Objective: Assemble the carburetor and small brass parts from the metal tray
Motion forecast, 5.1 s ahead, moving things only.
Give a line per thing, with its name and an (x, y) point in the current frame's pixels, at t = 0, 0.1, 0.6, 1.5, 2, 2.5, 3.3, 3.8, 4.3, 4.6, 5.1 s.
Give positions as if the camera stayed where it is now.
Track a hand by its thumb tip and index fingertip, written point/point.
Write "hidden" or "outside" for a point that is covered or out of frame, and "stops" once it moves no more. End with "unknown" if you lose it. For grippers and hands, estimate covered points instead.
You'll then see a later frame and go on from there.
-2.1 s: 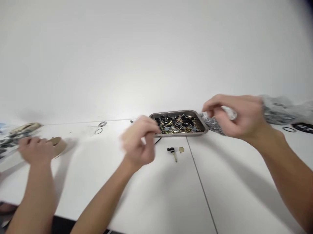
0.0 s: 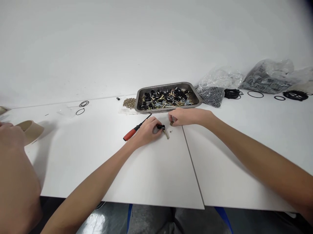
round brass disc: (172, 123) (172, 122) (159, 121) (154, 119) (156, 118) (157, 120) (156, 123) (155, 123) (155, 120) stops
left hand: (161, 130)/(162, 127) (161, 129)/(161, 127) (161, 126)/(161, 119) (155, 120)/(155, 121) (157, 119)/(157, 116) (157, 117)/(156, 124) (157, 121)/(152, 126) (157, 120)/(152, 126) (157, 119)/(157, 125) (158, 120)/(157, 120) (159, 122)/(156, 121)
right hand: (175, 124)/(173, 122) (175, 124)/(174, 122) (161, 122)/(158, 114) (155, 117)/(163, 123) (157, 118)/(162, 120) (156, 120)/(160, 122) (156, 122)/(160, 126) (155, 120)/(159, 125) (164, 125)/(164, 123) (163, 137)/(160, 124) (166, 141)/(159, 122)

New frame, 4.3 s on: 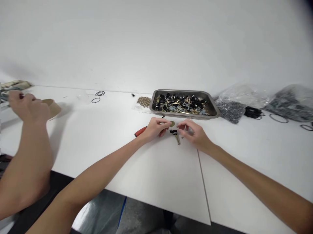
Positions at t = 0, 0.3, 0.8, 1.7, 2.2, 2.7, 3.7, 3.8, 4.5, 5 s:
left hand: (173, 123)/(171, 128) (173, 124)/(171, 124) (174, 126)/(171, 124) (174, 124)/(169, 124) (173, 124)/(169, 124) (173, 124)/(169, 124) (173, 124)/(168, 123) (173, 124)/(168, 123) (175, 125)/(170, 125) (176, 127)/(171, 127)
right hand: (178, 130)/(177, 128) (175, 142)/(173, 128) (177, 146)/(173, 126) (178, 140)/(179, 135) (177, 139)/(174, 133) (176, 140)/(172, 130) (177, 139)/(172, 131) (177, 139)/(171, 131) (178, 139)/(174, 135) (183, 134)/(178, 134)

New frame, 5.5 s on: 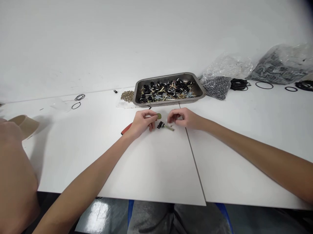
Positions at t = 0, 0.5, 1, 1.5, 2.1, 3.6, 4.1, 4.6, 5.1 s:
round brass disc: (159, 116) (159, 116) (158, 114) (159, 113) (161, 115) (167, 119) (165, 119) (166, 119) (167, 121)
tiny brass screw: (172, 125) (169, 128) (168, 122) (166, 121) (167, 118) hidden hidden hidden hidden
left hand: (161, 116)/(157, 118) (160, 116)/(158, 118) (158, 113)/(156, 115) (159, 113)/(158, 115) (162, 115)/(161, 117) (168, 120)/(166, 122) (166, 119)/(164, 121) (168, 120)/(165, 121) (168, 121)/(165, 122)
right hand: (177, 122)/(168, 124) (170, 128)/(169, 127) (168, 122)/(168, 121) (167, 122)/(167, 120) (167, 120)/(165, 117) (166, 122)/(170, 118) (167, 121)/(167, 119) (167, 121)/(169, 120) (168, 124)/(169, 122)

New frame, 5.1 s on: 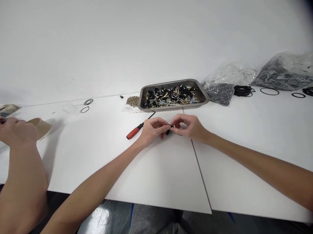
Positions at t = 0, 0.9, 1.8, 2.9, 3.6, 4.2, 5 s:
left hand: (172, 126)/(169, 127) (170, 123)/(166, 124) (173, 128)/(171, 123) (167, 120)/(166, 126) (171, 125)/(169, 123) (172, 125)/(168, 124) (169, 125)/(167, 124)
right hand: (172, 129)/(173, 127) (170, 127)/(170, 126) (173, 127)/(173, 127) (171, 124)/(172, 125) stops

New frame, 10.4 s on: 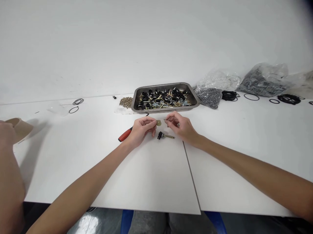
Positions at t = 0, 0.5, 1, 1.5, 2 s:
left hand: (158, 122)/(157, 124) (159, 123)/(157, 124) (160, 125)/(159, 127) (160, 124)/(160, 129) (160, 123)/(160, 130)
right hand: (166, 122)/(167, 122) (164, 128)/(163, 121) (163, 130)/(162, 126) (166, 123)/(168, 125) (167, 122)/(167, 121)

